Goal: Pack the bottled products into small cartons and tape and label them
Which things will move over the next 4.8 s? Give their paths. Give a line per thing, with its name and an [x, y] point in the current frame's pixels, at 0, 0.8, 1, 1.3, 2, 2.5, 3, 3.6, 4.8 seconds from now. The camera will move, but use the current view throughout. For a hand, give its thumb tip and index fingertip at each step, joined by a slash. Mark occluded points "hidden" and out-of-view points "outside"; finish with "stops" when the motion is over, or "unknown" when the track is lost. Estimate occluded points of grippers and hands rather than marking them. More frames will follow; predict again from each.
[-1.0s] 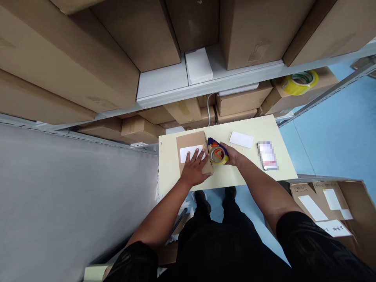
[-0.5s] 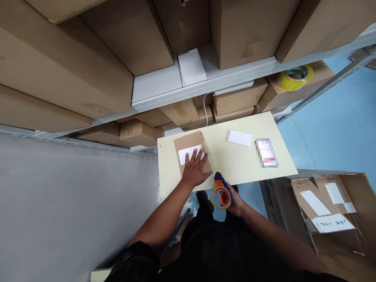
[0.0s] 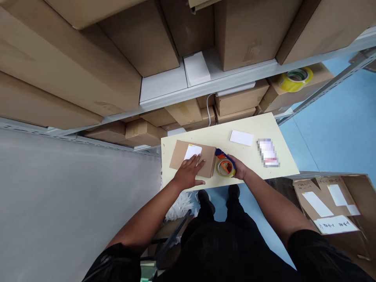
orange and blue tape dispenser: [225, 164] [228, 185] [220, 182] [222, 173] [218, 150] [216, 193] [220, 157] [232, 188] [222, 180]
left hand: [206, 181]/[206, 160] [214, 164]/[208, 147] [217, 164]/[209, 147] [198, 167]/[199, 152] [203, 176]/[198, 155] [205, 174]/[198, 153] [197, 172]/[196, 155] unknown
right hand: [226, 156]/[221, 162] [230, 175]/[222, 178] [225, 175]/[218, 177] [226, 165]/[219, 168] [218, 141]/[216, 149] [220, 185]/[212, 188] [219, 147]/[218, 154] [234, 176]/[228, 184] [216, 168]/[220, 176]

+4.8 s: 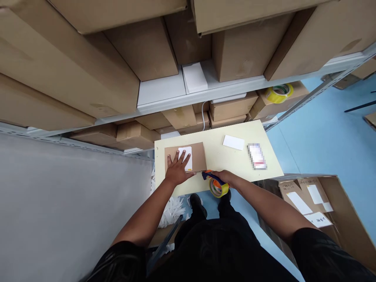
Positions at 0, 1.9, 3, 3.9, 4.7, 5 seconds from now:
small brown cardboard carton: [186, 159] [189, 160] [190, 160] [189, 165] [191, 167] [193, 163]
orange and blue tape dispenser: [216, 183] [234, 164] stops
left hand: [195, 174]/[191, 154] [166, 180]/[167, 170] [168, 171]/[173, 168] [164, 162]/[170, 162] [173, 167]/[176, 164] [167, 167]/[169, 165]
right hand: [210, 171]/[214, 179] [225, 178]/[222, 167] [211, 169]/[208, 164] [212, 148]/[208, 152] [213, 159]/[211, 162] [218, 166]/[216, 169]

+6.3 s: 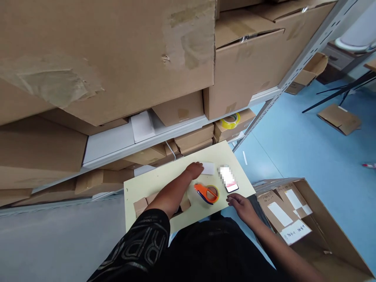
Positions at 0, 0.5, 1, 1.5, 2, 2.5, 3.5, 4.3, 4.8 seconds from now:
white shipping label: [207, 168] [206, 168] [205, 166] [207, 168] [218, 168] [224, 174] [187, 173] [104, 246] outside
left hand: [198, 172]/[201, 173] [198, 171]/[199, 170] [196, 171]/[197, 170] [208, 162]/[203, 152] [216, 172]/[216, 163] [213, 171]/[215, 165] [165, 185]/[168, 189] outside outside
right hand: [229, 198]/[227, 199] [224, 195]/[222, 196] [220, 187]/[218, 188] [217, 167]/[216, 166] [220, 163]/[222, 170] [231, 171]/[233, 176] [201, 179]/[202, 169] outside/[93, 270] outside

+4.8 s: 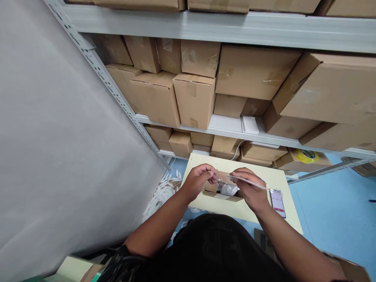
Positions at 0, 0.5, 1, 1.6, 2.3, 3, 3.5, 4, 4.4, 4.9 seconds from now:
white shipping label: [241, 179] [265, 211] [272, 219] [269, 221] [262, 216] [224, 176] [214, 179] [212, 184] [225, 173] [218, 173]
left hand: [216, 172]/[216, 174] [232, 181]/[230, 189] [239, 187]/[238, 193] [237, 191]/[238, 194] [236, 184]/[234, 186] [224, 184]/[225, 188] [219, 189]/[222, 193] [188, 194]/[189, 197] [158, 203]/[158, 209] [155, 194]/[155, 195]
right hand: [235, 179]/[232, 176] [251, 192]/[248, 185] [257, 198]/[254, 192] [255, 200]/[252, 194] [244, 198]/[240, 192] [236, 193]/[226, 186] [221, 188]/[220, 192] [224, 181]/[224, 186] [230, 173]/[230, 175] [230, 177]/[231, 177]

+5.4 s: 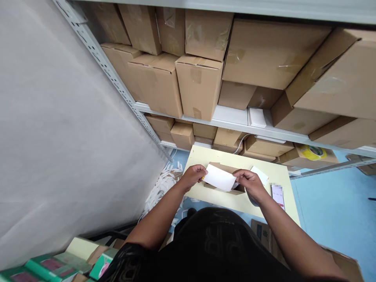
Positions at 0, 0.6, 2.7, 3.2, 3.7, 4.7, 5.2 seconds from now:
small brown cardboard carton: [224, 179] [224, 179] [234, 172] [295, 207] outside hidden hidden
white shipping label: [220, 178] [229, 175] [232, 169] [293, 202] outside hidden hidden
left hand: [209, 171]/[206, 174] [221, 171]/[217, 173] [213, 166]/[214, 163] [269, 187]/[266, 180] outside outside outside
right hand: [236, 179]/[234, 176] [239, 172]/[239, 167] [256, 184]/[247, 187] [331, 243]/[306, 233] outside outside outside

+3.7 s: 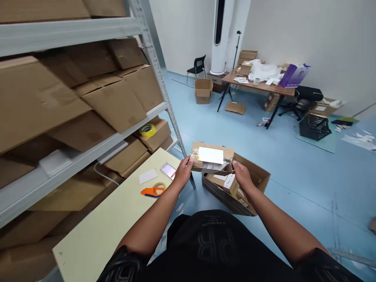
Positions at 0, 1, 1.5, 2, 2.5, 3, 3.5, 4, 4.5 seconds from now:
left hand: [192, 159]/[192, 156] [225, 145]/[225, 151] [224, 160]/[223, 166] [196, 190]/[198, 192] outside outside outside unknown
right hand: [233, 161]/[228, 165] [272, 168]/[268, 172] [272, 166]/[267, 171] [238, 163]/[236, 167] [175, 201]/[180, 203] [122, 244]/[133, 242] outside outside unknown

